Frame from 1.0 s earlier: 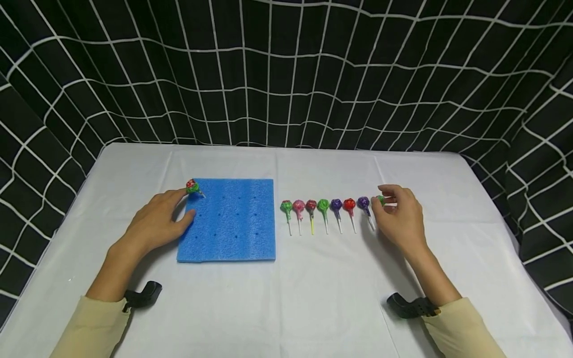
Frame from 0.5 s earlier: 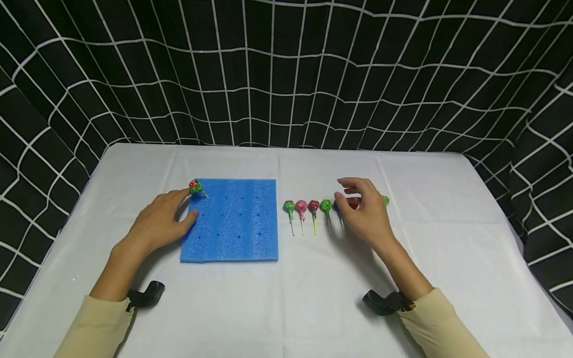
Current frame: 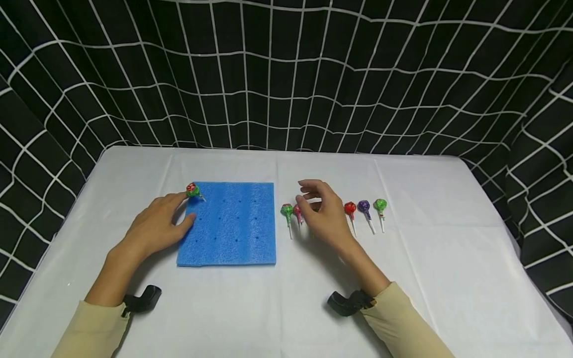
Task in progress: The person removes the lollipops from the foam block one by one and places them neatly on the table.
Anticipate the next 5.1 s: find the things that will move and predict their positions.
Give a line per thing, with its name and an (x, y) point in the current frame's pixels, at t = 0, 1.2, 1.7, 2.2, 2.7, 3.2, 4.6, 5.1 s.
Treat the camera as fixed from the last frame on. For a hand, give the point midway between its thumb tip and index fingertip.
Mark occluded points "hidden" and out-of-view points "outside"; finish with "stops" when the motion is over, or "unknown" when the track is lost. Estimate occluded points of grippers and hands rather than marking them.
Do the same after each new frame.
red and green wrapped lollipop: (192, 191) (192, 191) (192, 191) (192, 191) (193, 192) (192, 191) (218, 193) (236, 194)
right hand: (310, 190) (257, 192) (238, 191) (225, 191) (217, 192) (216, 191) (240, 195) (256, 198)

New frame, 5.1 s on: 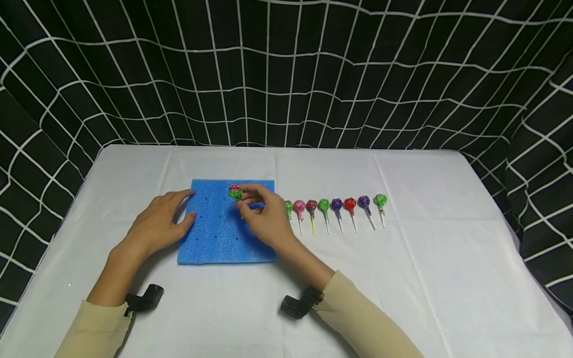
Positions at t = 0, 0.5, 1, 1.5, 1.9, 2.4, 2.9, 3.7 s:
red and green wrapped lollipop: (235, 192) (262, 191) (295, 188) (318, 188) (342, 178) (355, 183) (379, 186) (397, 196)
right hand: (255, 195) (278, 195) (307, 191) (328, 192) (348, 182) (359, 186) (383, 189) (404, 199)

